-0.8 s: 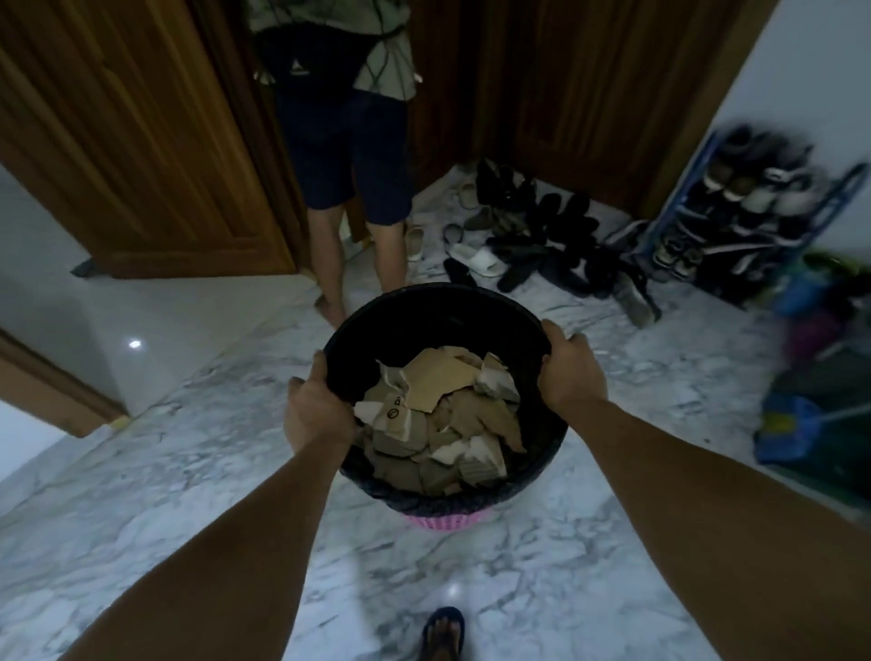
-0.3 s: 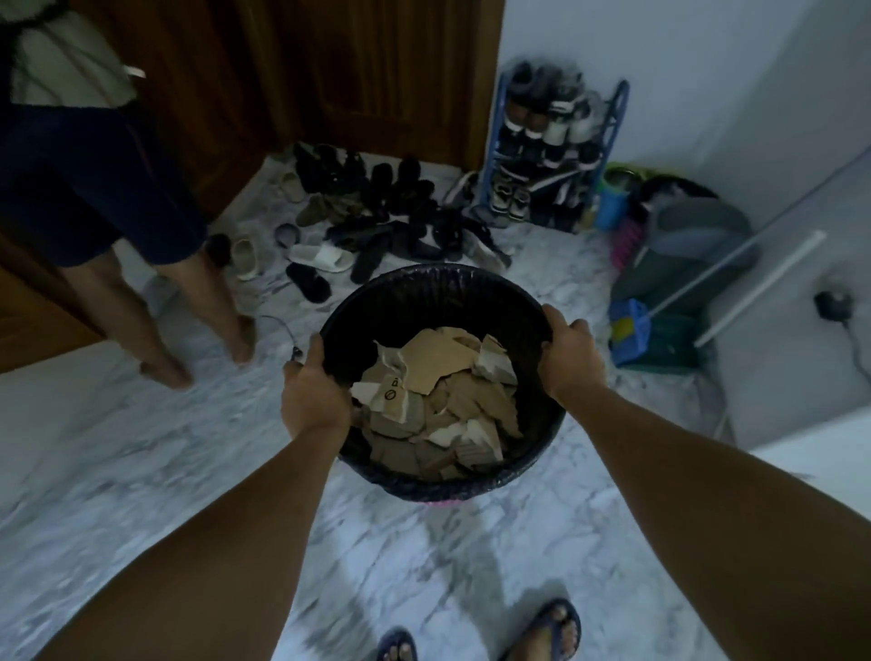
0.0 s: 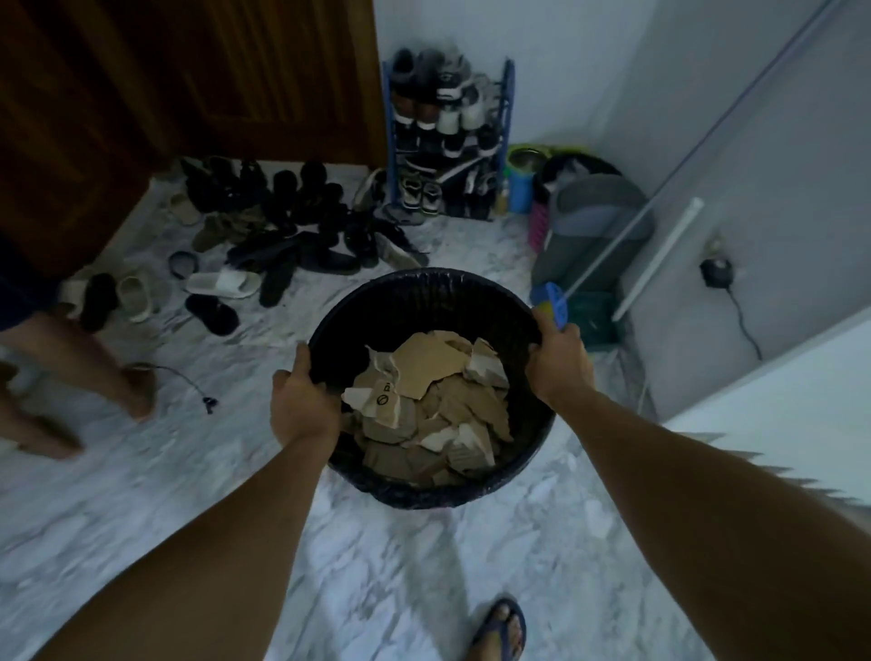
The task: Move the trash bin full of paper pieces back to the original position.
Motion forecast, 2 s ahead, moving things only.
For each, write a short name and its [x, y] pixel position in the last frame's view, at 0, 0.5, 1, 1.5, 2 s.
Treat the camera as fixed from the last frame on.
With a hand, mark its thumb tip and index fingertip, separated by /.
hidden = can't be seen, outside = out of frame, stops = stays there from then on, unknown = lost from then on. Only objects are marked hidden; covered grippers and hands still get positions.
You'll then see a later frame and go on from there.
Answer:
black-lined trash bin with paper pieces: [431, 388] [587, 338] [627, 326] [615, 355] [617, 355]
left hand: [321, 379]/[298, 337] [496, 317]/[477, 303] [557, 303]/[543, 294] [561, 342]/[556, 340] [568, 343]/[561, 342]
right hand: [538, 344]/[536, 308] [674, 326]/[686, 299] [695, 327]/[703, 311] [669, 352]/[673, 347] [670, 357]/[674, 347]

